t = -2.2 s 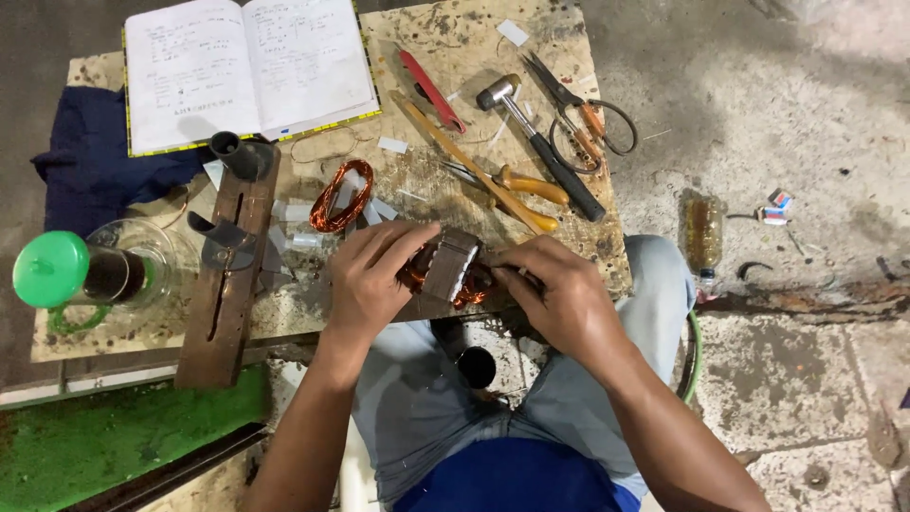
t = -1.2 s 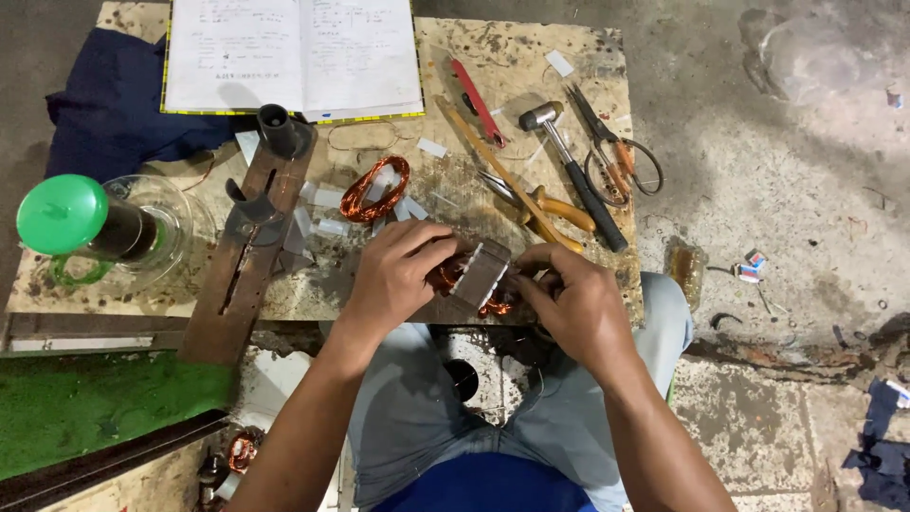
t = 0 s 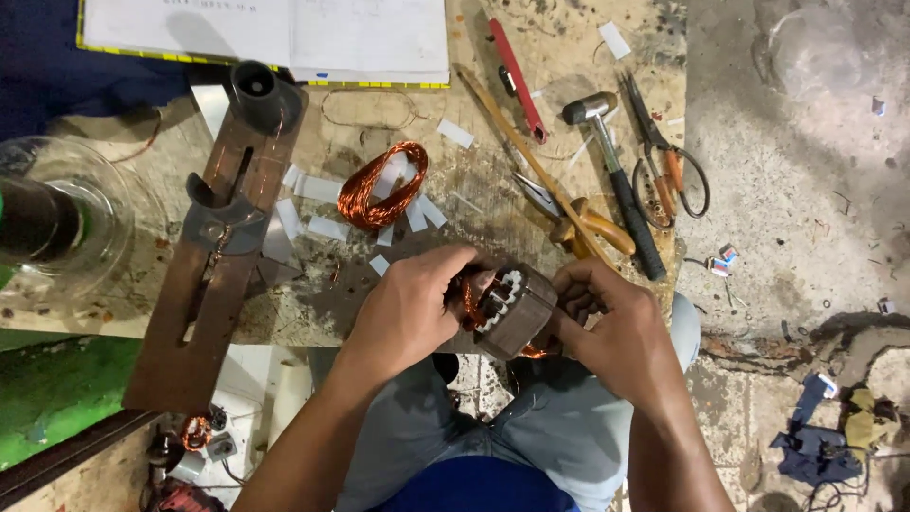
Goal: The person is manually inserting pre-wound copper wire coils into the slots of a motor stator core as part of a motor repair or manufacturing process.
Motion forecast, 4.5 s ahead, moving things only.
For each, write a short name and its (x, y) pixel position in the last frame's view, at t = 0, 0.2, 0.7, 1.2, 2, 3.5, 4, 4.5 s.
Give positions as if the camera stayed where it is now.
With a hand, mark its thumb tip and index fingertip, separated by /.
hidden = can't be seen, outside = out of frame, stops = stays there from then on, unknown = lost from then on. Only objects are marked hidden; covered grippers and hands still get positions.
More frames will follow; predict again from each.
left hand: (471, 289)/(478, 260) (483, 284)/(475, 265) (490, 298)/(479, 270) (489, 287)/(496, 256) (494, 288)/(499, 266) (485, 291)/(498, 260) (475, 289)/(487, 261) (498, 280)/(503, 262)
right hand: (550, 314)/(551, 288) (549, 318)/(551, 290) (538, 319)/(548, 268) (537, 313)/(534, 275) (553, 314)/(553, 291) (590, 332)/(564, 306) (574, 339)/(565, 313) (561, 323)/(563, 314)

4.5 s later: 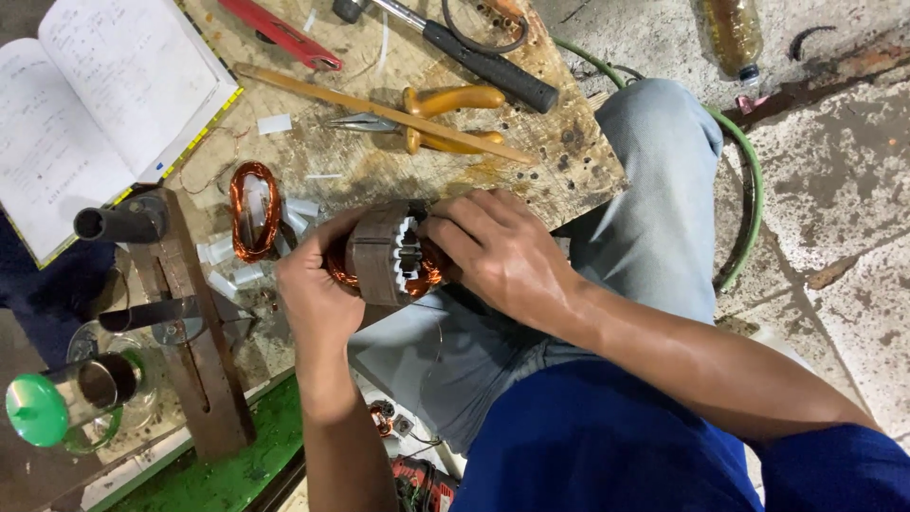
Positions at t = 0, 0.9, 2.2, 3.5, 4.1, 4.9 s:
stator core with copper windings: (384, 255) (353, 276) (210, 394) stops
small white insulation strip: hidden hidden (424, 354) (437, 307) (424, 331) (409, 343)
left hand: (376, 232)/(367, 214) (366, 238)/(362, 245) (405, 351)/(390, 324) (426, 328)/(440, 312) (438, 328)/(409, 322) (436, 354)/(404, 321)
right hand: (437, 239)/(429, 231) (446, 236)/(441, 240) (423, 361)/(406, 336) (456, 312)/(443, 286) (444, 346)/(438, 323) (435, 355)/(419, 321)

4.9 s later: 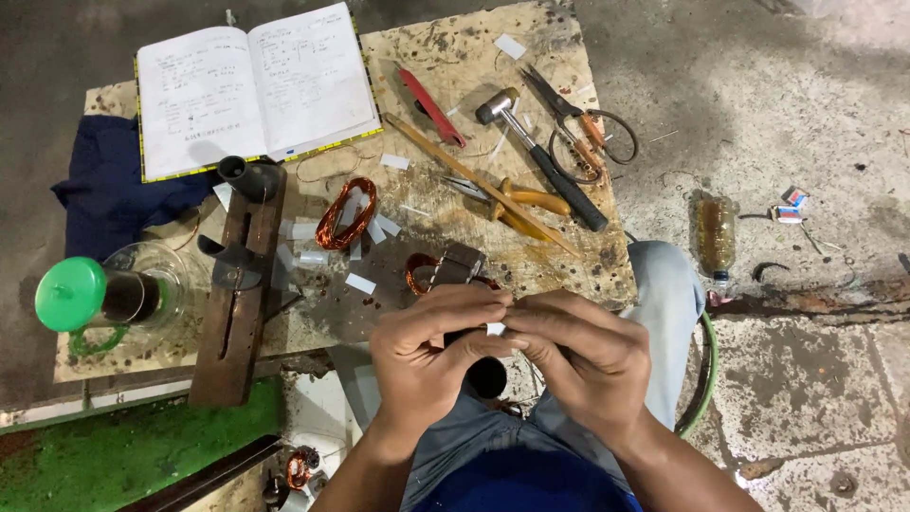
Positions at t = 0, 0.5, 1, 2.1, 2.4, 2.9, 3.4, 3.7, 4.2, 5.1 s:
stator core with copper windings: (456, 272) (456, 272) (456, 272) (433, 288) (431, 288) (439, 294) (424, 290) (410, 288) (419, 285) (429, 287)
small white insulation strip: (495, 329) (491, 291) (481, 275) hidden hidden hidden hidden hidden hidden hidden
left hand: (511, 343)/(500, 311) (494, 290)/(491, 276) (492, 313)/(394, 236) (476, 325)/(400, 226) (474, 326)/(403, 226) (493, 328)/(435, 249) (492, 300)/(423, 244) (491, 312)/(415, 243) (485, 316)/(409, 237) (486, 319)/(406, 236)
right hand: (511, 343)/(507, 316) (500, 294)/(494, 281) (497, 278)/(492, 270) (489, 309)/(486, 295) (492, 303)/(488, 289) (501, 303)/(494, 292) (488, 292)/(479, 276) (489, 285)/(475, 285) (498, 296)/(481, 291) (503, 286)/(485, 281)

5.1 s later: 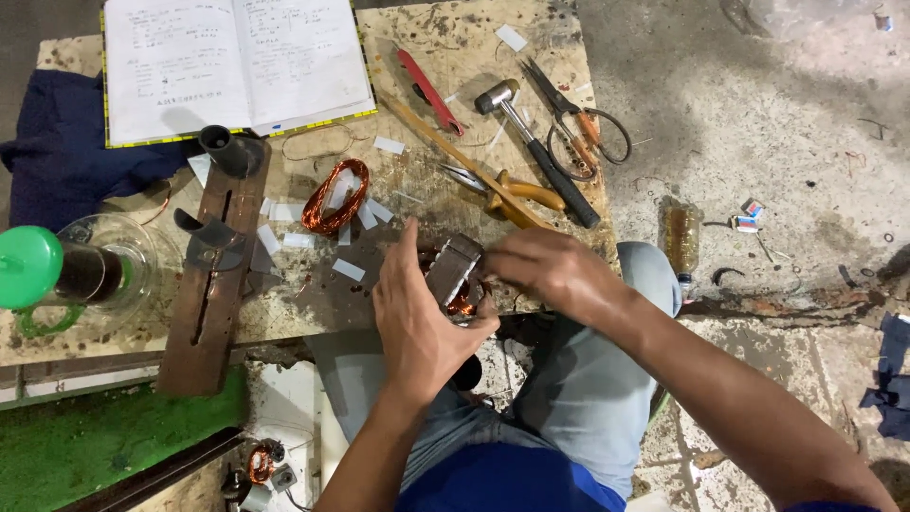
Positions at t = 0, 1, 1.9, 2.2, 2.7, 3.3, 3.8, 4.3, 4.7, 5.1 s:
stator core with copper windings: (452, 272) (455, 298) (474, 317) (449, 292) (434, 285) (444, 270) (446, 273) (447, 271) (446, 276) (443, 284)
left hand: (485, 311)/(409, 221) (492, 336)/(386, 240) (494, 346)/(436, 238) (418, 261)/(408, 202) (434, 286)/(449, 240) (445, 266)/(468, 222) (412, 258)/(470, 221) (403, 266)/(466, 231) (432, 287)/(464, 248) (459, 306)/(477, 245)
right hand: (500, 278)/(483, 273) (490, 299)/(459, 259) (531, 303)/(497, 280) (521, 295)/(516, 258) (480, 314)/(466, 296) (463, 320)/(455, 316) (432, 328)/(446, 322) (432, 325)/(442, 323) (458, 315)/(452, 322) (493, 294)/(475, 303)

